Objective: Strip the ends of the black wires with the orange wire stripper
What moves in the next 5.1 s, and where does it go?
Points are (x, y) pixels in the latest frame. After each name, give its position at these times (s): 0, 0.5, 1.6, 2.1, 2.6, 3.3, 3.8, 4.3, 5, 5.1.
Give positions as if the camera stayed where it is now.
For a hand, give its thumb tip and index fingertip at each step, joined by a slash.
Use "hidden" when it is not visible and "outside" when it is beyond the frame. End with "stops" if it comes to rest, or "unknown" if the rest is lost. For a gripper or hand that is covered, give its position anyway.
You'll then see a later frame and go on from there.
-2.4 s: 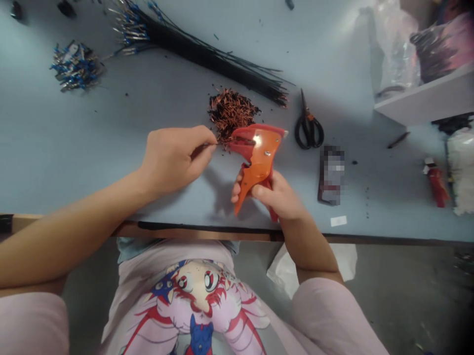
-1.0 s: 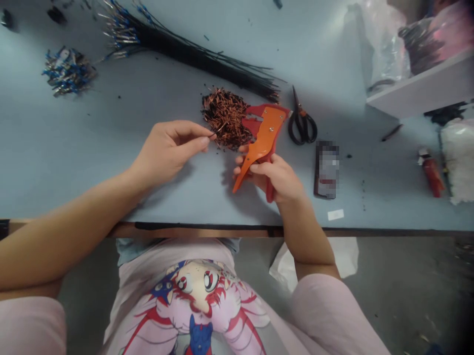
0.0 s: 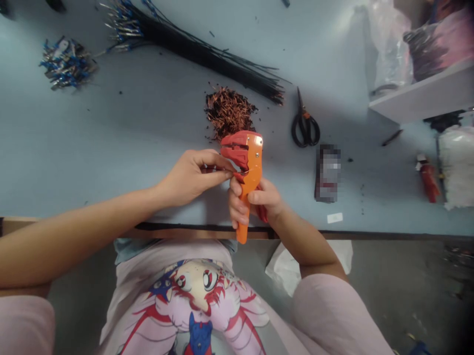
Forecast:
orange and red wire stripper: (250, 176) (249, 177) (262, 151) (266, 146) (255, 151) (262, 151) (250, 156) (250, 162) (261, 154) (271, 146)
black wire with blue connector: (210, 169) (210, 168) (198, 148) (195, 139) (173, 133) (133, 123) (150, 137) (155, 141) (147, 142) (141, 141)
left hand: (234, 173)/(237, 171) (236, 174)/(239, 169) (215, 152)/(217, 153) (207, 144)/(210, 144) unknown
right hand: (249, 195)/(239, 194) (249, 196)/(238, 194) (270, 147)/(251, 156) (263, 179)/(247, 149) (258, 181)/(240, 156) (248, 183)/(242, 155) (239, 183)/(233, 165) (238, 182)/(234, 176) (251, 173)/(246, 173) (259, 168)/(249, 161)

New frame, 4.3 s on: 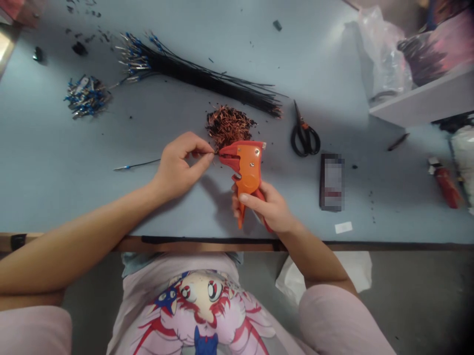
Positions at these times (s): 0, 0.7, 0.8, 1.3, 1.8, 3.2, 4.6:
orange and red wire stripper: (250, 176) (260, 169) (268, 161) (252, 176) (251, 178) (256, 175) (269, 169)
black wire with blue connector: (161, 160) (154, 161) (148, 161) (150, 155) (154, 157) (159, 165) (167, 162)
left hand: (210, 154)/(211, 156) (205, 153)/(207, 156) (201, 148)/(203, 151) (208, 154)/(210, 156) (211, 157)/(213, 160) (213, 160)/(216, 162) (223, 184)/(225, 190)
right hand: (238, 196)/(235, 189) (250, 187)/(246, 187) (258, 183)/(248, 175) (243, 203)/(235, 187) (240, 205)/(233, 190) (244, 193)/(251, 202) (246, 190)/(247, 178)

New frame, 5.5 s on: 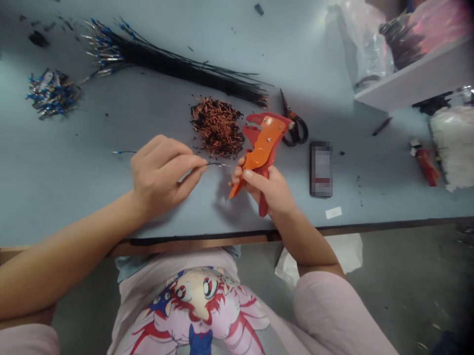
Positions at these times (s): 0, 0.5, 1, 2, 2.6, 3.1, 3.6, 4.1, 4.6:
orange and red wire stripper: (261, 155) (260, 150) (245, 158) (239, 172) (239, 172) (239, 173) (237, 166) (255, 160) (253, 164)
black wire with blue connector: (178, 160) (156, 139) (157, 152) (169, 163) (169, 164) (170, 164) (170, 161) (140, 168) (150, 171)
left hand: (204, 167)/(206, 167) (180, 137)/(185, 139) (185, 138)/(185, 143) (197, 155)/(198, 156) (198, 156)/(199, 158) (196, 158)/(199, 162) (192, 152)/(195, 153) (203, 174)/(207, 177) (208, 186)/(207, 189)
right hand: (241, 172)/(241, 163) (246, 191)/(239, 155) (236, 176)/(231, 164) (234, 198)/(222, 189) (233, 199)/(224, 192) (227, 198)/(229, 198) (236, 197)/(222, 182) (233, 186)/(234, 170) (232, 185)/(237, 178)

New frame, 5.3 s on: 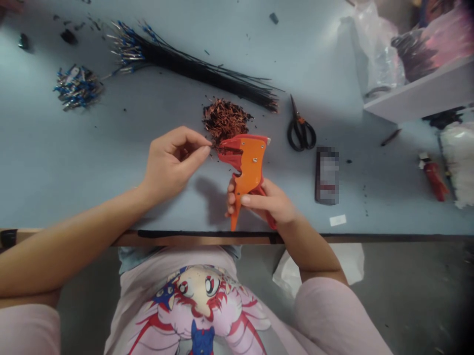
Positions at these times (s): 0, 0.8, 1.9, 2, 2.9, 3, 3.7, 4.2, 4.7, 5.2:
orange and red wire stripper: (250, 173) (253, 174) (268, 162) (268, 164) (268, 159) (254, 166) (249, 164) (248, 169) (248, 171) (251, 176)
black wire with blue connector: (184, 153) (184, 160) (163, 172) (168, 174) (181, 150) (181, 150) (180, 152) (184, 158) (185, 160) (189, 161)
left hand: (207, 148)/(208, 149) (210, 155)/(213, 159) (221, 179)/(224, 179) (223, 184)/(225, 185) (202, 145)/(208, 146) (203, 145)/(208, 147) (207, 146)/(209, 150) (209, 154)/(211, 160) stops
right hand: (240, 200)/(231, 190) (239, 199)/(236, 197) (240, 185)/(247, 180) (239, 186)/(244, 183) (253, 183)/(242, 159) (246, 190)/(236, 166) (249, 191)/(234, 176) (247, 194)/(232, 187) (241, 196)/(235, 192) (237, 196)/(248, 204)

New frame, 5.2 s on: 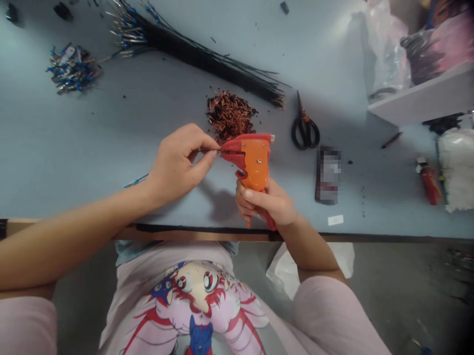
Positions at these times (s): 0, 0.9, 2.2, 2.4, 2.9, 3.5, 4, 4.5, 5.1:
orange and red wire stripper: (256, 173) (266, 156) (253, 163) (253, 163) (255, 165) (266, 151) (289, 148) (298, 141) (261, 164)
black wire with blue connector: (193, 154) (186, 147) (187, 148) (186, 149) (187, 149) (182, 142) (190, 168) (188, 142) (189, 148)
left hand: (213, 151)/(218, 155) (210, 141)/(214, 145) (209, 143)/(214, 148) (208, 143)/(214, 148) (210, 144)/(215, 150) (202, 137)/(203, 144) (221, 172)/(225, 175) (206, 142)/(207, 146) (216, 144)/(219, 146)
right hand: (242, 193)/(251, 201) (271, 200)/(252, 162) (238, 197)/(235, 184) (238, 198)/(235, 186) (238, 196)/(238, 189) (257, 173)/(247, 168) (250, 175)/(259, 162) (268, 165)/(270, 156) (247, 204)/(239, 186)

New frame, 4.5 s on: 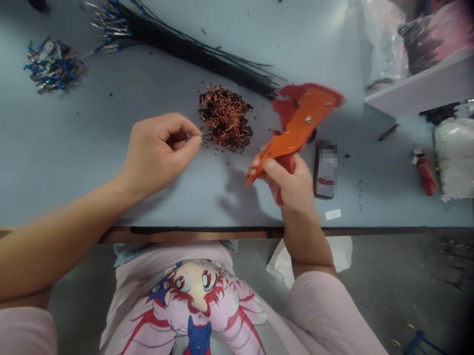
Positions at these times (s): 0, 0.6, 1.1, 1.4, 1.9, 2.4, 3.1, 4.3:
orange and red wire stripper: (292, 136) (254, 161) (253, 163) (253, 163) (251, 164) (256, 154) (273, 153) (247, 168)
black wire with blue connector: (178, 140) (179, 146) (178, 146) (178, 147) (178, 148) (176, 147) (184, 175) (202, 168)
left hand: (197, 140)/(199, 144) (207, 141)/(211, 143) (207, 140)/(209, 144) (205, 141)/(208, 145) (203, 143)/(207, 148) (199, 139)/(202, 142) (220, 182)/(218, 188) (227, 168)/(224, 167)
right hand: (262, 162)/(264, 152) (240, 203)/(233, 184) (237, 206)/(233, 188) (237, 204)/(234, 188) (235, 199)/(234, 189) (250, 190)/(235, 174) (238, 182)/(242, 174) (245, 201)/(227, 187)

